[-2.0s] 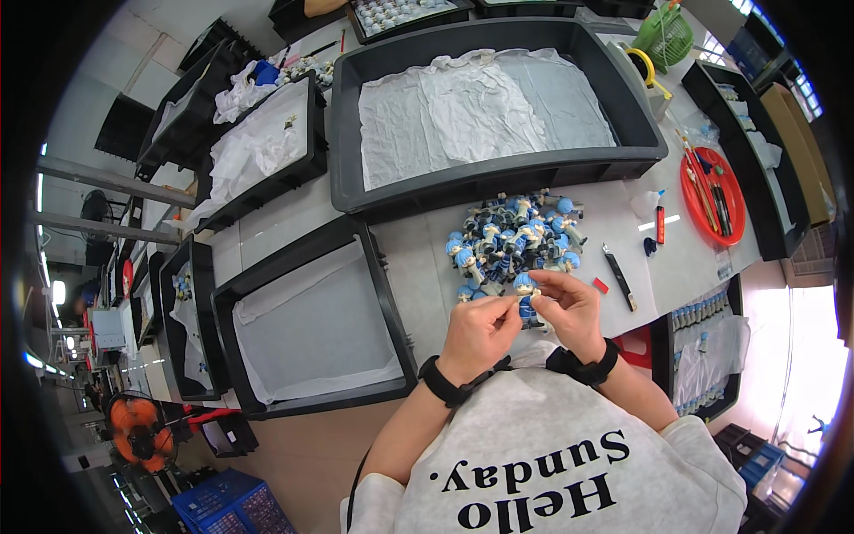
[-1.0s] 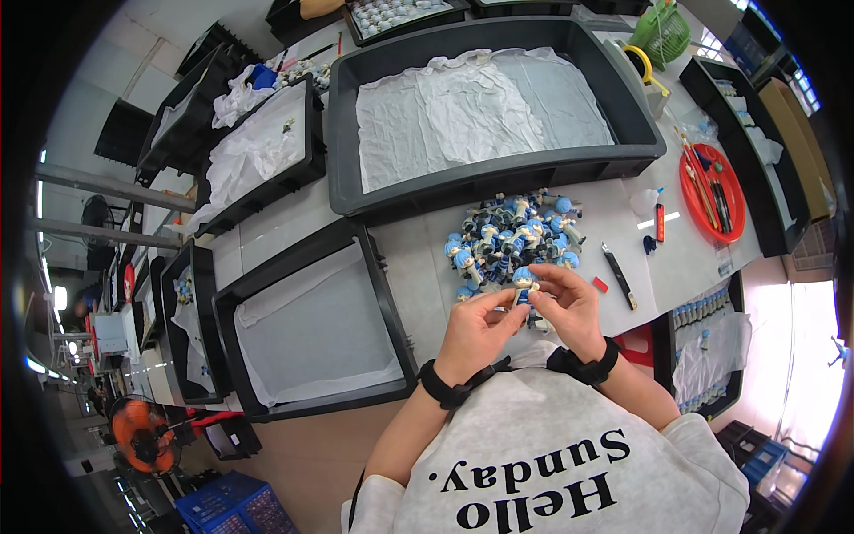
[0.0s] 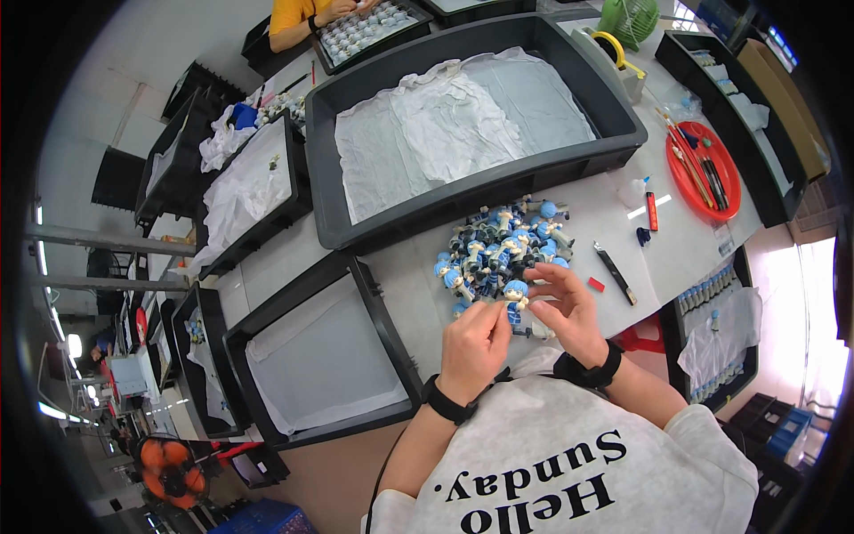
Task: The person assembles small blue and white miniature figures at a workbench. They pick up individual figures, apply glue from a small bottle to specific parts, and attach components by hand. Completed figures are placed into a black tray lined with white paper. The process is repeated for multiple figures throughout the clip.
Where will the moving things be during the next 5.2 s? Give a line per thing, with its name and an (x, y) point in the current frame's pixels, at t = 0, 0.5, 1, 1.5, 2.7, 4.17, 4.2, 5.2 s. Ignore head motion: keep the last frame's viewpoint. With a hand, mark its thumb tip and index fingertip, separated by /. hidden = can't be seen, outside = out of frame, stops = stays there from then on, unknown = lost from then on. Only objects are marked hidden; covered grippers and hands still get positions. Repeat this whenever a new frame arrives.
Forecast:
small white glue bottle: (632, 194) (632, 194) (633, 189) (574, 278) (558, 290) (615, 233) (621, 222) (637, 194)
right hand: (532, 303)/(536, 273) (632, 205)/(654, 187) (628, 198)/(629, 180) (573, 299)/(563, 265) (576, 302)/(557, 282) (613, 242)/(611, 213) (621, 229)/(620, 200) (548, 309)/(546, 282)

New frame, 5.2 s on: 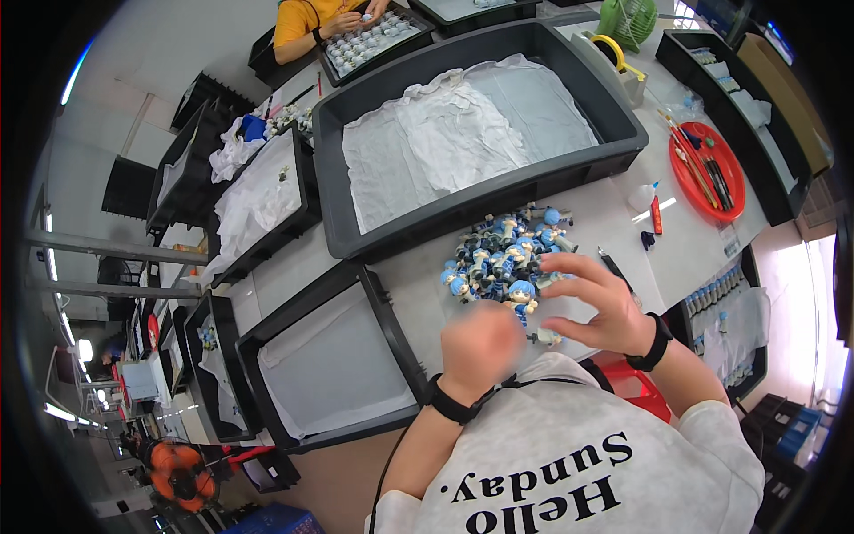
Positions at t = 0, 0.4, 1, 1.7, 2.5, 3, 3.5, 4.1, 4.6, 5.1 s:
blue-haired miniature figure: (522, 303) (521, 310) (521, 307) (524, 306) (538, 305) (543, 305) stops
left hand: (512, 317)/(513, 311) (512, 321)/(515, 313) (515, 326)/(511, 308) (514, 325)/(511, 307) (529, 329)/(530, 309) (532, 333)/(536, 310) (534, 336)/(541, 312) stops
right hand: (553, 315)/(550, 289) (538, 321)/(535, 305) (538, 320)/(549, 312) (531, 334)/(533, 323) (545, 326)/(548, 319) (544, 326)/(550, 314) (546, 328)/(554, 317) (548, 334)/(556, 323) stops

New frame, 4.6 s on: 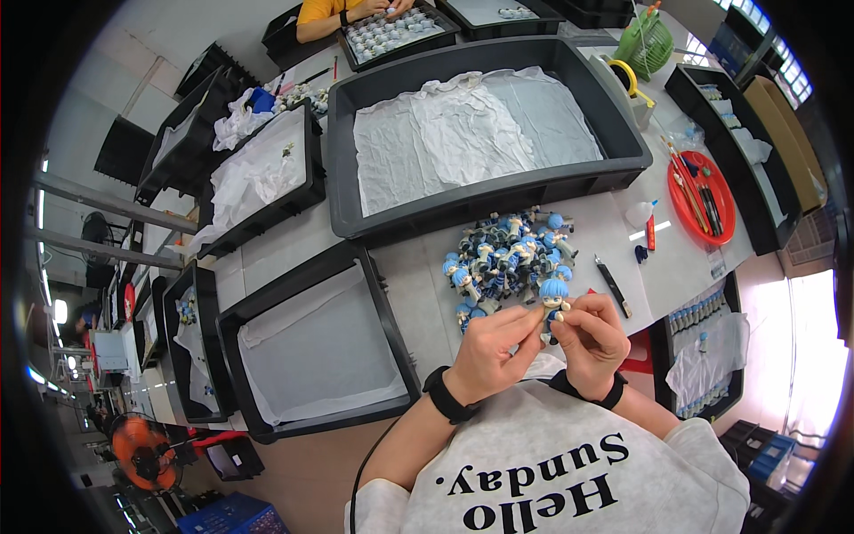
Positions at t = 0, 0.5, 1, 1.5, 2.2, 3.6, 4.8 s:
blue-haired miniature figure: (554, 302) (553, 302) (551, 302) (550, 301) (549, 299) (546, 296) (529, 285)
left hand: (533, 328)/(547, 309) (534, 328)/(547, 307) (532, 330)/(547, 307) (531, 329)/(544, 308) (534, 329)/(546, 305) (533, 323)/(543, 300) (516, 289)/(527, 281)
right hand: (553, 328)/(562, 315) (552, 327)/(560, 314) (552, 325)/(561, 314) (552, 324)/(560, 311) (550, 321)/(558, 309) (550, 317)/(557, 305) (536, 300)/(548, 277)

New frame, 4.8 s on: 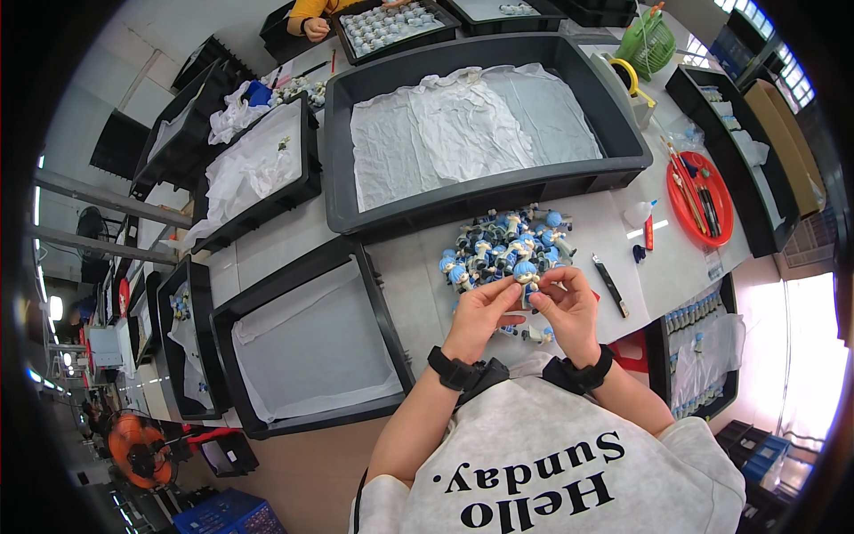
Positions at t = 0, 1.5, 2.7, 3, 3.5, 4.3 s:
blue-haired miniature figure: (527, 283) (496, 321) stops
blue-haired miniature figure: (538, 334) (538, 334) (551, 306) stops
left hand: (514, 287)/(524, 279) (442, 320)/(440, 308) (473, 333)/(449, 306) (466, 333)/(445, 306) (466, 330)/(450, 305) (473, 329)/(456, 304)
right hand: (534, 298)/(547, 276) (550, 240)/(553, 230) (534, 327)/(529, 309) stops

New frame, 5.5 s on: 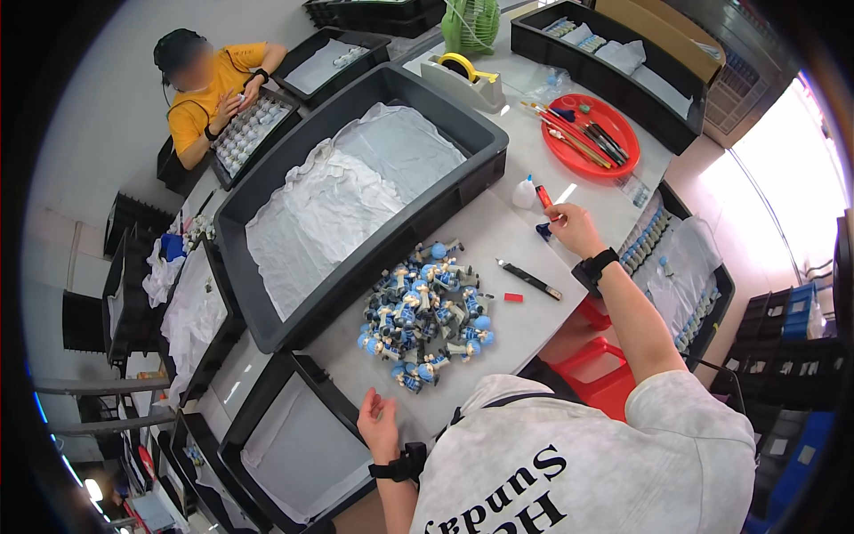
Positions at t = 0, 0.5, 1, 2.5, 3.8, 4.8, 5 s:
red lighter: (546, 200) (544, 195) (561, 190) (541, 188) stops
left hand: (391, 401)/(372, 389) (374, 391)/(378, 387) (378, 392)/(389, 390) unknown
right hand: (550, 224)/(548, 212) (540, 202)/(548, 188) (557, 194)/(559, 189) (545, 170)/(544, 204) stops

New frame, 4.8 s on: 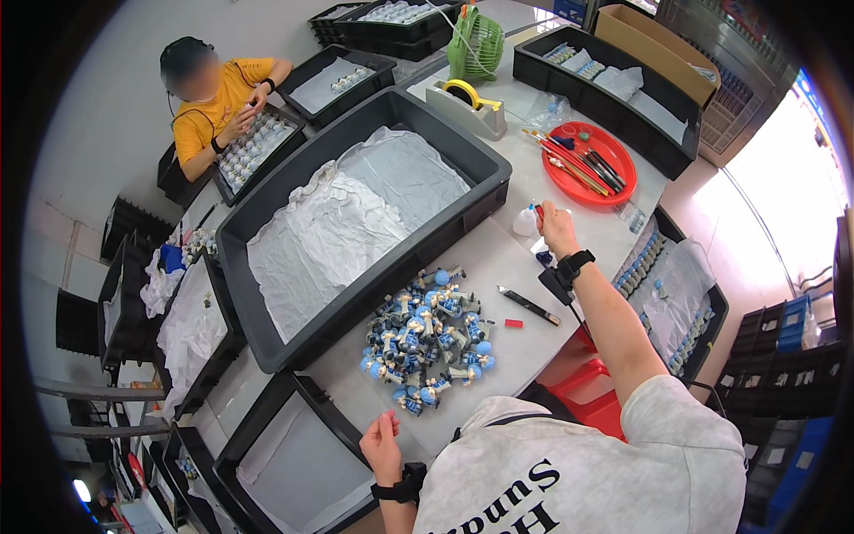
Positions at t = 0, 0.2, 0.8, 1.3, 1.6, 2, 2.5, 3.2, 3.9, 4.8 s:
red lighter: (540, 216) (546, 216) (584, 229) (565, 243) (562, 246) (568, 251) (568, 251) (568, 251) (568, 251) hidden
black craft knife: (530, 306) (530, 306) (530, 306) (530, 306) (530, 306) (523, 291) (521, 289) (521, 289) hidden hidden
black tray lined with white paper: (299, 461) (299, 461) (299, 461) (299, 461) (299, 461) (299, 461) (299, 461) (299, 461) (307, 460) (329, 498)
right hand: (546, 201)/(540, 230) (552, 199)/(544, 230) (588, 226)/(579, 233) (563, 250)/(565, 237) (560, 254)/(561, 241) (534, 302)/(529, 289) (517, 310)/(515, 301) (507, 332)/(506, 306) (478, 322)/(468, 307) (368, 450)/(353, 438)

